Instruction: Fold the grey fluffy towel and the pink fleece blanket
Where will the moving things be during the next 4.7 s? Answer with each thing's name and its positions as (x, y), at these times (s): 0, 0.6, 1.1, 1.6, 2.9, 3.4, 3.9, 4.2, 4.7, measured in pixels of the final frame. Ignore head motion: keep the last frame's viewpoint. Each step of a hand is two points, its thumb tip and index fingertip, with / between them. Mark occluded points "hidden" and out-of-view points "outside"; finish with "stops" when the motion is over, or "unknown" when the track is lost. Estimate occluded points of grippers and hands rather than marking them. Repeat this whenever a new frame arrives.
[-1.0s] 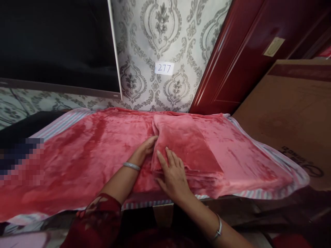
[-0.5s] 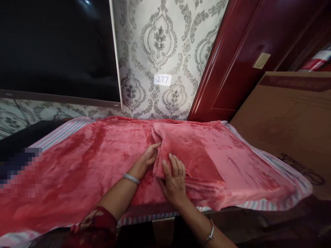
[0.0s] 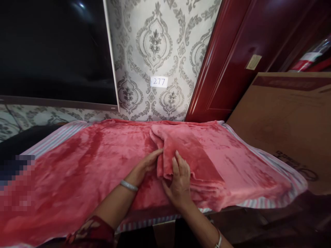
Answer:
folded pink fleece blanket: (187, 157) (181, 156) (222, 170) (248, 175) (160, 160) stops
left hand: (166, 153)/(168, 154) (155, 140)/(160, 144) (152, 143)/(152, 137) (153, 137)/(153, 138) (113, 167)/(113, 172) (116, 176)/(113, 177) (143, 138)/(140, 131) (146, 142)/(140, 136) (145, 141)/(139, 135)
right hand: (165, 174)/(172, 159) (202, 178)/(195, 157) unknown

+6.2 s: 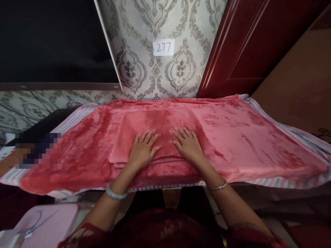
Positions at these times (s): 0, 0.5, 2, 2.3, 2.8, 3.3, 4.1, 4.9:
left hand: (158, 147)/(156, 135) (131, 164)/(130, 148) (120, 152)/(122, 138) (157, 137)/(153, 125) (160, 144)/(158, 132) (146, 154)/(141, 141) (154, 121)/(150, 114) (142, 124)/(136, 118)
right hand: (174, 141)/(174, 132) (193, 157)/(194, 140) (203, 145)/(199, 133) (168, 131)/(166, 120) (166, 138)/(164, 128) (177, 147)/(174, 137) (167, 119)/(167, 113) (180, 123)/(182, 117)

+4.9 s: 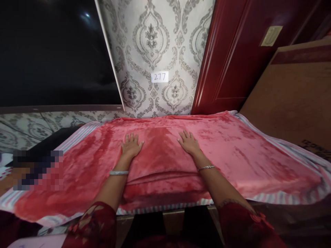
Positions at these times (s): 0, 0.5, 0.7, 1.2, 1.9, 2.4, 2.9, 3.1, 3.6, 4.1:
left hand: (143, 140)/(137, 134) (136, 151)/(131, 145) (156, 157)/(155, 146) (160, 170)/(162, 158) (170, 174)/(170, 157) (172, 177)/(172, 163) (154, 171)/(159, 159) (150, 155)/(146, 141) (150, 160)/(147, 149) (139, 180)/(136, 162)
right hand: (178, 138)/(179, 132) (191, 147)/(190, 140) (176, 150)/(173, 141) (174, 161)/(171, 152) (179, 164)/(174, 152) (177, 170)/(172, 160) (186, 165)/(180, 157) (178, 148)/(178, 136) (177, 154)/(177, 143) (190, 173)/(188, 157)

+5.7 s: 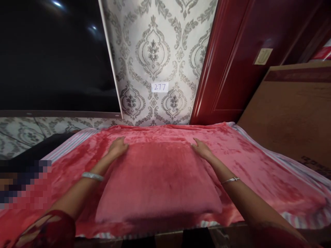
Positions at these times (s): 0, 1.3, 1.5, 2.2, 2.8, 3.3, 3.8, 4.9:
left hand: (137, 139)/(135, 135) (141, 152)/(138, 144) (140, 151)/(137, 143) (158, 191)/(160, 171) (116, 182)/(119, 170) (125, 161)/(123, 149) (133, 150)/(129, 145) (134, 149)/(129, 145)
right hand: (188, 141)/(187, 137) (179, 151)/(180, 144) (181, 153)/(182, 145) (178, 184)/(175, 169) (204, 180)/(200, 167) (191, 162)/(189, 150) (193, 146)/(189, 146) (194, 154)/(197, 158)

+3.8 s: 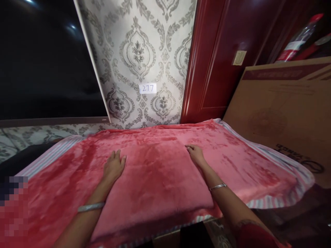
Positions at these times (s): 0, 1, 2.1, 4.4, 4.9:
folded pink fleece blanket: (154, 181) (154, 183) (150, 187) (152, 184) (153, 185)
left hand: (123, 157)/(119, 152) (124, 156)/(120, 151) (107, 185)/(104, 176) (124, 146)/(119, 153) (121, 147)/(117, 153)
right hand: (184, 146)/(181, 146) (185, 154)/(189, 157) (207, 198)/(207, 196) (176, 143)/(180, 146) (179, 142)/(181, 146)

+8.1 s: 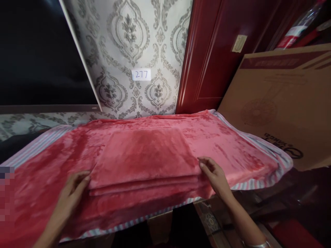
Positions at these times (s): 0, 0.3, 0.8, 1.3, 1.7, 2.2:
left hand: (90, 174)/(90, 173) (133, 151)/(131, 137) (146, 157)/(143, 145) (146, 157)/(143, 144) (138, 141)/(136, 132) (147, 142)/(144, 135)
right hand: (199, 162)/(198, 159) (166, 144)/(166, 132) (158, 152)/(159, 142) (159, 152)/(160, 142) (164, 138)/(164, 131) (151, 141)/(152, 135)

